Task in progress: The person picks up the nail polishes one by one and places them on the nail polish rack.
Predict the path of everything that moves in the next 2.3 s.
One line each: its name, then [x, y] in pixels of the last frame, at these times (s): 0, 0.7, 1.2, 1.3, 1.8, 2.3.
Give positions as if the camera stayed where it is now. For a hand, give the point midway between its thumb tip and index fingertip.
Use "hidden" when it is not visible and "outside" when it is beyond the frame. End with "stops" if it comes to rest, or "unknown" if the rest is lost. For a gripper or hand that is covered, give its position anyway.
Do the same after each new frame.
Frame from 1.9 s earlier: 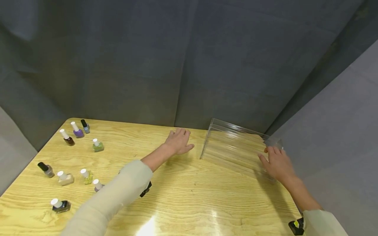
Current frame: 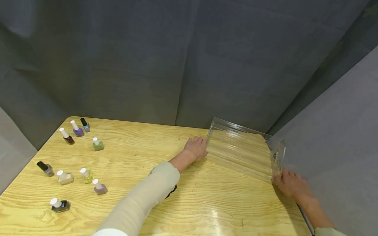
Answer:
clear acrylic tiered rack: [242, 149] [242, 148] [242, 148] [242, 148] [236, 148] [228, 142]
left hand: [211, 146] [210, 144] [211, 145] [211, 145] [205, 145] [196, 143]
right hand: [280, 177] [281, 177] [281, 175] [281, 176] [276, 172] [268, 166]

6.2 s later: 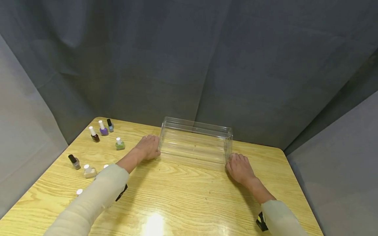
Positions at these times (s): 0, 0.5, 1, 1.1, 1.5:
left hand: [165, 147] [166, 147] [165, 144] [165, 142] [158, 133]

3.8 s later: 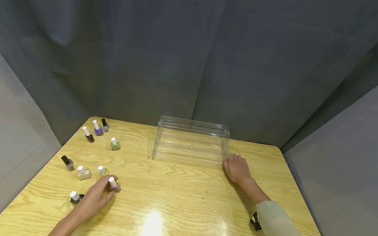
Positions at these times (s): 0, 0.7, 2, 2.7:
mauve nail polish with white cap: [114, 185] [122, 180] [160, 128] [165, 116]
left hand: [124, 185] [131, 176] [169, 125] [173, 114]

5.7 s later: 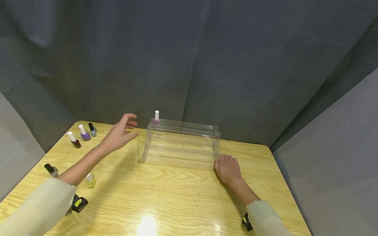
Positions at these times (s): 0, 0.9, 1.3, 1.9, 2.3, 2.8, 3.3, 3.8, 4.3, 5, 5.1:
black square nail polish with white cap: hidden [63, 209] [63, 209] [63, 209] [63, 209] [72, 208] [81, 196] [102, 181] [120, 168] [132, 164] [132, 163]
left hand: [144, 125] [100, 160] [80, 184] [78, 203] [77, 203] [81, 202] [92, 191] [112, 175] [130, 166] [140, 161] [140, 161]

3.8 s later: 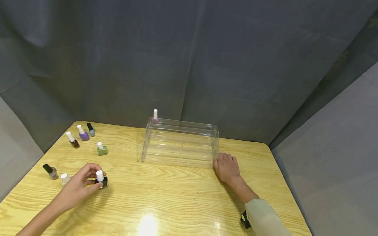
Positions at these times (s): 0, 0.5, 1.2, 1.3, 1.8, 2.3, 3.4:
black square nail polish with white cap: [101, 180] [119, 168] [131, 163] [131, 162] [133, 162] [138, 159] [170, 127]
left hand: [111, 175] [129, 166] [139, 160] [139, 160] [141, 160] [146, 157] [177, 125]

